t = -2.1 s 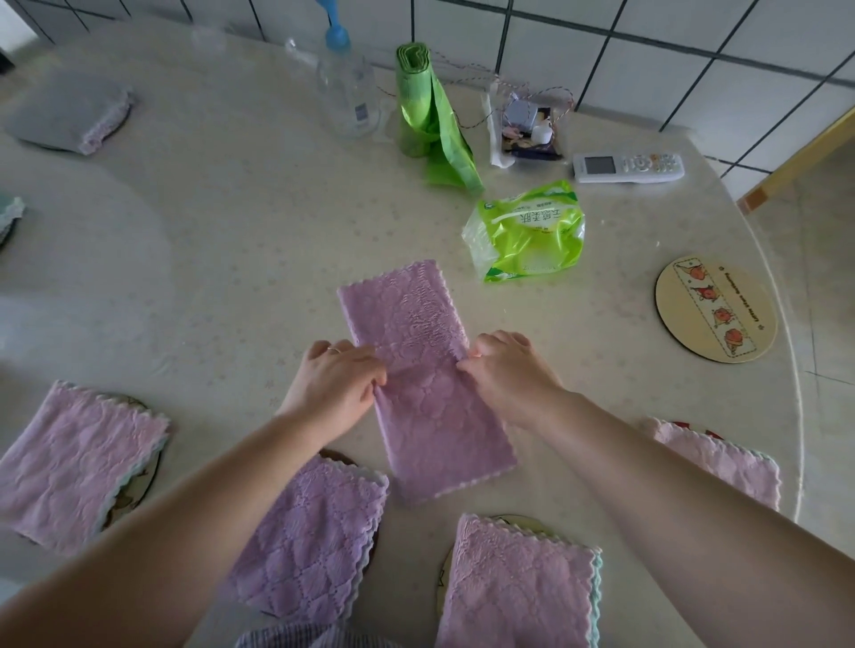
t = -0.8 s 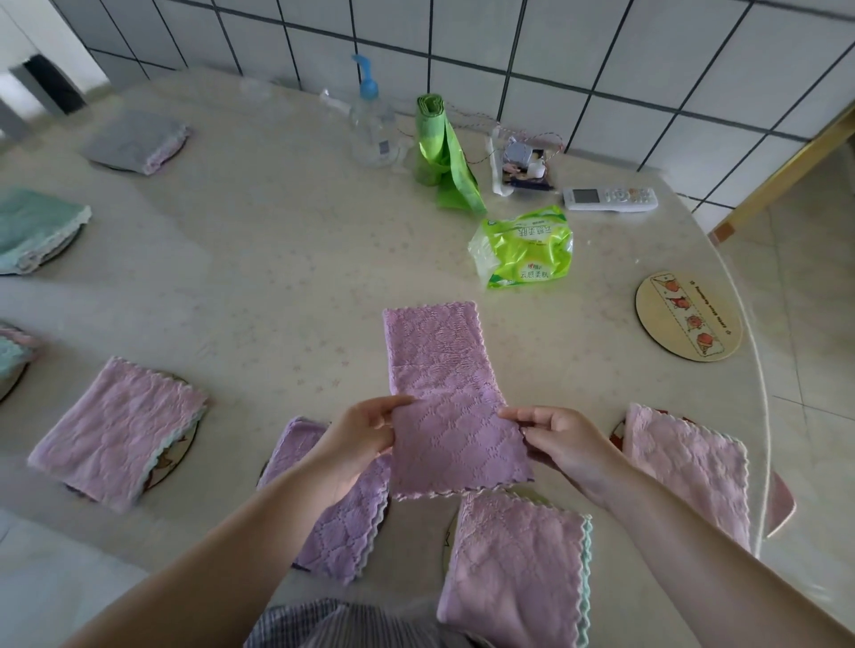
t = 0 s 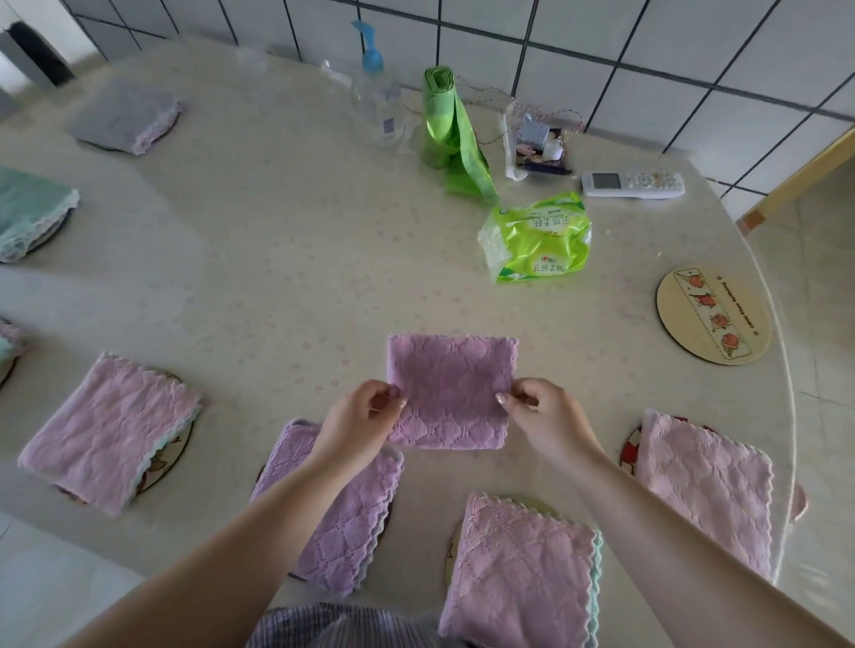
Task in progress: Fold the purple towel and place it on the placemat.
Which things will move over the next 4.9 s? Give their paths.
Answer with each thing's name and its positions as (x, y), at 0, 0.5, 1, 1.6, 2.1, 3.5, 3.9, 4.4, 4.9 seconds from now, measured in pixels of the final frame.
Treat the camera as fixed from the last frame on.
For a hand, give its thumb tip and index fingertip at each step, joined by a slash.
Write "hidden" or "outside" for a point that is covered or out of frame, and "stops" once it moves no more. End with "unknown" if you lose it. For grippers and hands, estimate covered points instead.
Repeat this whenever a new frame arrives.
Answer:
purple towel: (452, 391) (442, 386) (442, 385) (441, 386) (439, 386) (631, 480) (738, 380) (723, 303) (721, 305)
left hand: (403, 395)/(404, 404) (398, 392)/(390, 403) (400, 384)/(386, 388) (436, 397)/(420, 346) (396, 386)/(379, 372) (584, 440)/(588, 439) (685, 360)/(697, 355) (682, 286)/(688, 284) (669, 324)/(664, 315)
right hand: (498, 394)/(500, 407) (489, 376)/(501, 394) (490, 372)/(491, 372) (458, 403)/(467, 362) (494, 407)/(501, 393) (671, 527)/(669, 511) (784, 416)/(778, 390) (757, 320)/(751, 308) (754, 362)/(753, 358)

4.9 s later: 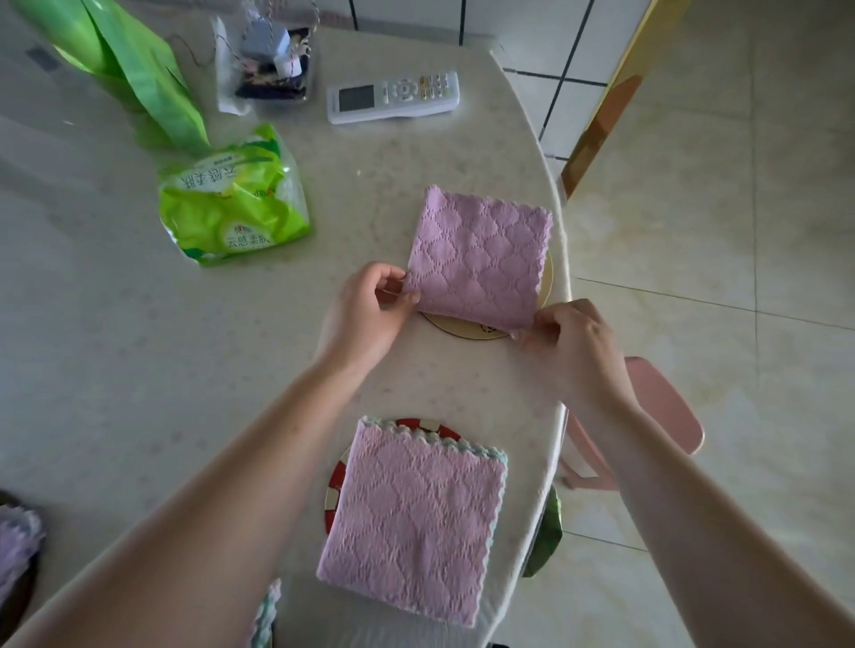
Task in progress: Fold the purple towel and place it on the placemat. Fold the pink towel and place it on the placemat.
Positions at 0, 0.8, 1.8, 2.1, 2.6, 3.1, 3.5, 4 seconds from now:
pink towel: (415, 518) (415, 518) (410, 507) (422, 500) stops
pink towel with green edge: (265, 617) (265, 617) (265, 617) (265, 617) (229, 605) (233, 599) (228, 613) (214, 624)
left hand: (416, 293)/(408, 283) (340, 440)/(340, 427) (323, 480)/(317, 451) (161, 547)/(148, 536) outside (100, 639)/(94, 612) outside/(71, 642) outside
right hand: (520, 331)/(530, 323) (499, 483)/(508, 444) (487, 517)/(500, 472) (382, 637)/(377, 613) outside outside/(227, 628) outside outside

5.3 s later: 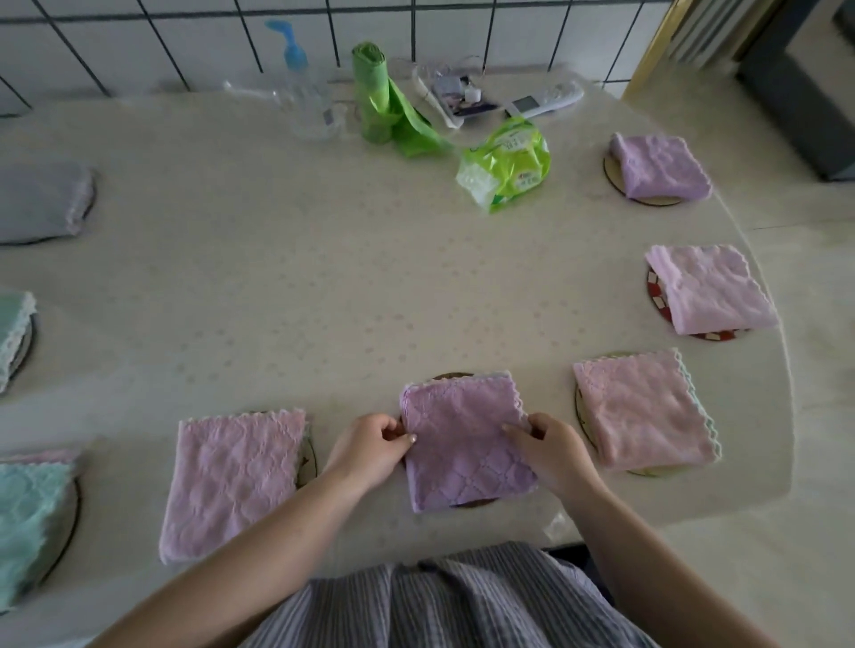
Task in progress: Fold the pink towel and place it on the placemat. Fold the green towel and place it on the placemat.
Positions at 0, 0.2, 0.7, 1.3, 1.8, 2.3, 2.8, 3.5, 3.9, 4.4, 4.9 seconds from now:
purple towel: (466, 441) (469, 442) (461, 430) (490, 422) stops
pink towel: (235, 481) (235, 481) (235, 481) (235, 481) (251, 479) (259, 475) (247, 484) (251, 488) (258, 483) stops
left hand: (412, 434)/(401, 448) (416, 434)/(406, 445) (458, 479)/(443, 406) (341, 499)/(317, 450) (156, 538)/(152, 516) (171, 551)/(171, 543) (162, 554)/(144, 552) (196, 525)/(201, 467) outside outside outside
right hand: (504, 427)/(528, 445) (507, 425)/(529, 443) (458, 455)/(466, 412) (384, 465)/(383, 411) (282, 480)/(289, 474) (287, 533)/(302, 527) (294, 529)/(297, 542) (262, 497)/(283, 441) (102, 507)/(114, 476) (39, 587)/(82, 553) (26, 583)/(28, 584)

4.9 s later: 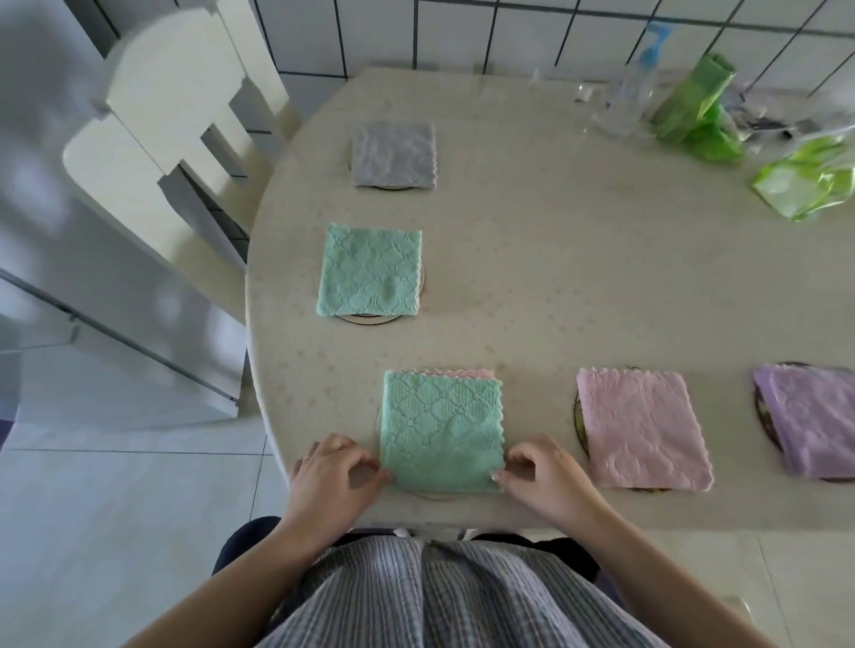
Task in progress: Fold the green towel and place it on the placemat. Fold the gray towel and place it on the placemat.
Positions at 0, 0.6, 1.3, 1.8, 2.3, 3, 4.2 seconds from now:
green towel with pink edge: (442, 430) (436, 440) (471, 453) stops
green towel: (370, 271) (370, 271) (370, 271) (373, 272) (359, 270) (348, 262) (344, 243)
left hand: (396, 467)/(380, 467) (397, 426)/(392, 382) (313, 239)/(315, 236) (341, 241)/(338, 243) (333, 232)/(327, 226) (317, 224)/(330, 212) (362, 121)/(358, 119)
right hand: (491, 473)/(506, 472) (463, 422)/(460, 374) (327, 306)/(325, 314) (330, 304)/(329, 319) (337, 304)/(333, 312) (343, 266)/(362, 274) (374, 172)/(365, 183)

